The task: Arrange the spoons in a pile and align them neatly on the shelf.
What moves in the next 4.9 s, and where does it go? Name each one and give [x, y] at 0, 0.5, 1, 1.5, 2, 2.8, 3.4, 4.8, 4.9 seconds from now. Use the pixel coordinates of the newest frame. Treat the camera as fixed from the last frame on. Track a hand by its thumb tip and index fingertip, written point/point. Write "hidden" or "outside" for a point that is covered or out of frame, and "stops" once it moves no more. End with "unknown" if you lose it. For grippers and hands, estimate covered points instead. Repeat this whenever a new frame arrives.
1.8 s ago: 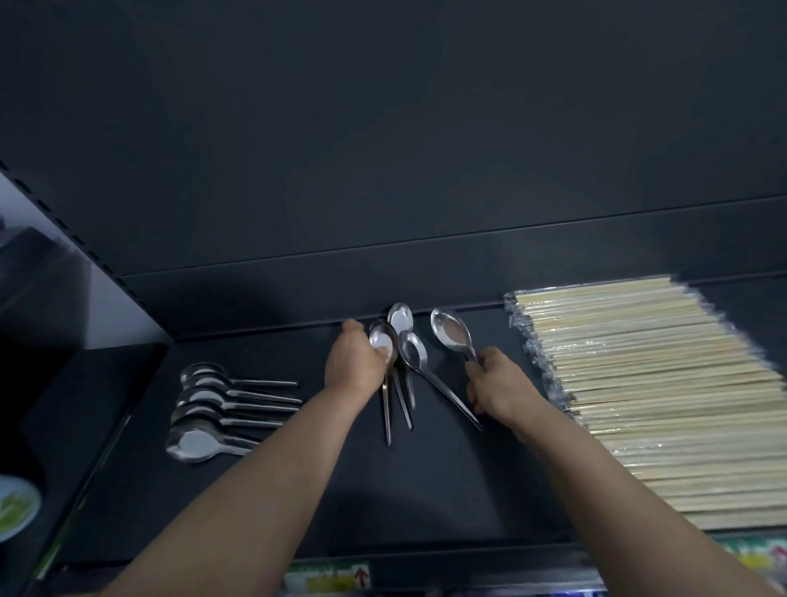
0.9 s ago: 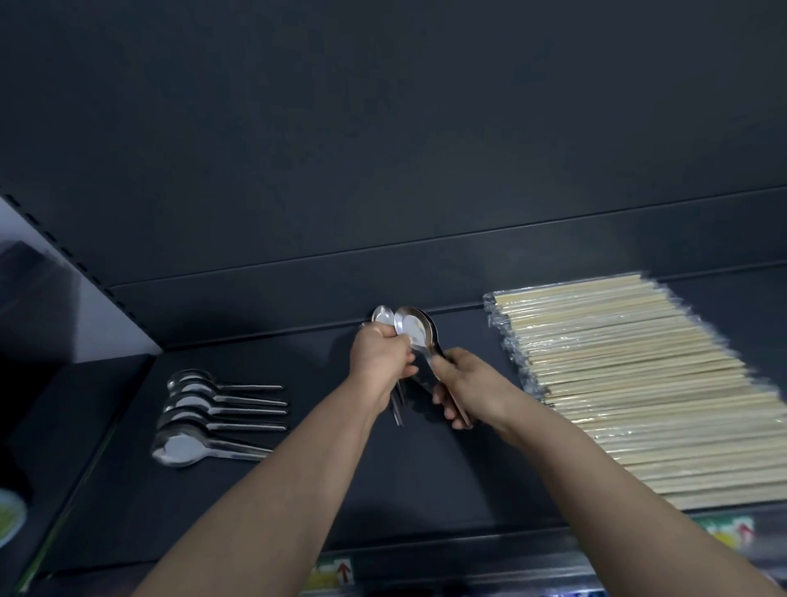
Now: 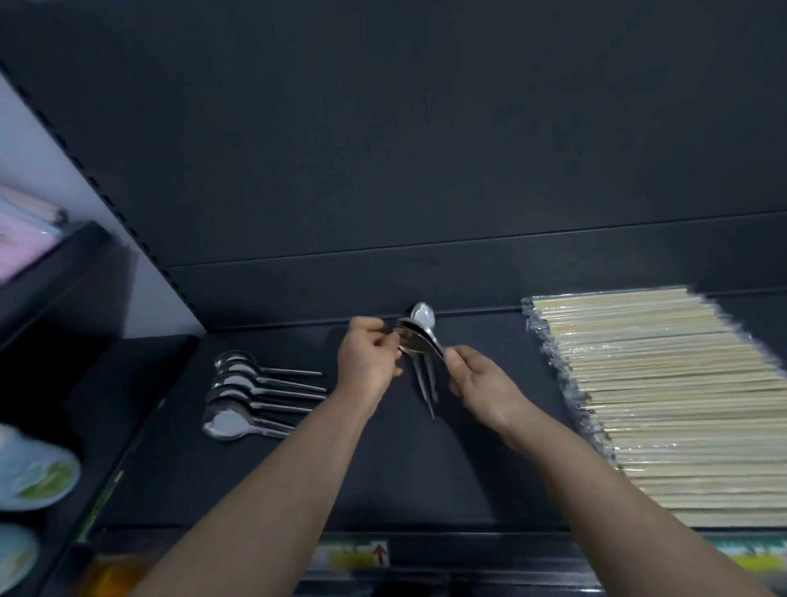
metal spoon: [428, 342] [251, 420] [239, 447] [242, 440] [242, 440] [242, 440] [242, 440] hidden hidden
metal spoon: [427, 345] [264, 418] [255, 441] hidden hidden hidden hidden hidden hidden
metal spoon: [423, 345] [252, 422] [239, 447] hidden hidden hidden hidden hidden hidden
metal spoon: [419, 373] [419, 373] [419, 373] [419, 373] [422, 368] [443, 357] [399, 341] hidden hidden
metal spoon: [425, 332] [425, 332] [425, 332] [425, 332] [429, 350] [438, 354] [399, 340] hidden hidden
left hand: [392, 331]/[388, 325] [220, 410]/[224, 414] [204, 430]/[196, 414] [326, 398]/[331, 389] [399, 360]/[371, 341] [422, 319]/[411, 318] [378, 330]/[380, 336] [231, 420]/[206, 364] [235, 418]/[208, 353]
right hand: [443, 348]/[433, 362] [280, 437]/[274, 428] [282, 451]/[270, 435] [394, 405]/[390, 383] [451, 397]/[440, 397] [493, 374]/[468, 352] [421, 370]/[405, 368] [243, 440]/[261, 370] [247, 438]/[263, 358]

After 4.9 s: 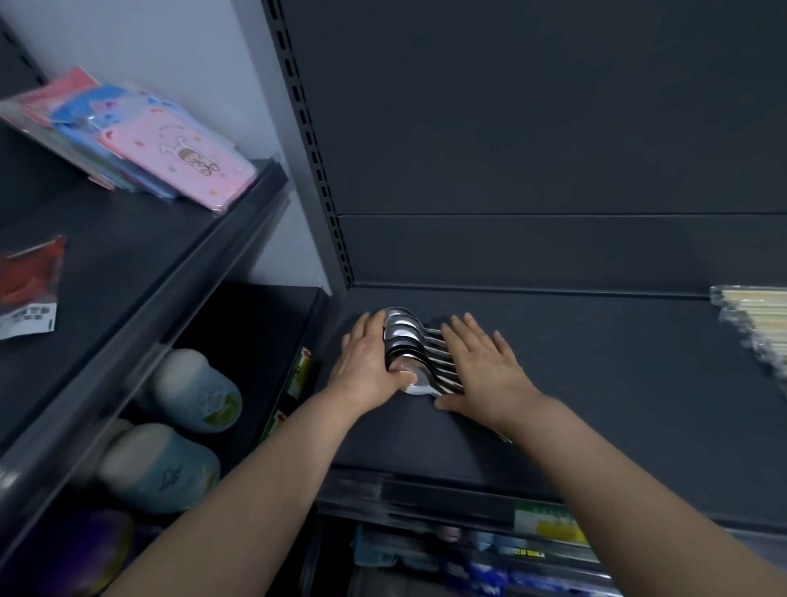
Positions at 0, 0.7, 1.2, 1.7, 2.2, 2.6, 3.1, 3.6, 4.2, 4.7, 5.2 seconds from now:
stack of metal spoons: [421, 354] [470, 359] [524, 372] [540, 388] [538, 384] [546, 380] [534, 373] [535, 377] [536, 380] [532, 364] [535, 366]
left hand: [414, 374]/[381, 306] [465, 369]/[453, 346] [517, 376]/[507, 348] [517, 397]/[529, 342] [497, 400]/[521, 338] [551, 385]/[530, 332] [524, 370]/[514, 321] [528, 387]/[508, 330] [531, 401]/[512, 340] [530, 383]/[510, 326] [541, 399]/[511, 338]
right hand: [433, 395]/[445, 317] [491, 364]/[498, 344] [560, 383]/[552, 358] [567, 398]/[563, 359] [575, 399]/[569, 350] [564, 399]/[564, 350] [552, 383]/[556, 339] [557, 394]/[565, 346] [559, 410]/[562, 358] [556, 393]/[560, 344] [561, 405]/[561, 351]

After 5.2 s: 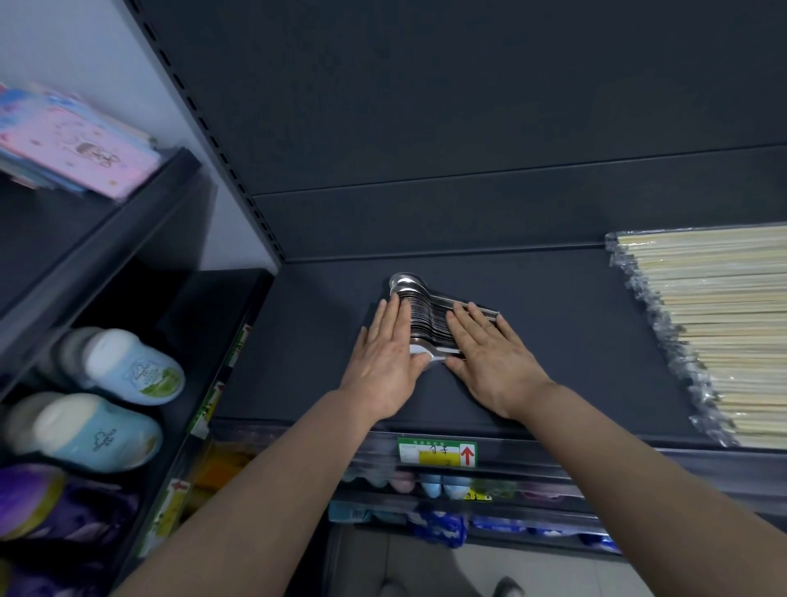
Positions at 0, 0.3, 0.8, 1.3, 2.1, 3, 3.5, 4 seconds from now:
stack of metal spoons: [429, 320] [429, 323] [430, 328] [429, 333] [432, 348] stops
left hand: [428, 348]/[403, 296] [437, 356]/[399, 300] [438, 362]/[395, 307] [440, 378]/[394, 317] [446, 404]/[395, 337] [445, 350]/[400, 301] [425, 322]/[387, 282] [432, 301]/[395, 266]
right hand: [445, 352]/[451, 304] [444, 357]/[451, 309] [447, 365]/[447, 316] [449, 373]/[447, 323] [451, 396]/[448, 344] [442, 363]/[447, 318] [440, 343]/[446, 302] [428, 327]/[440, 289]

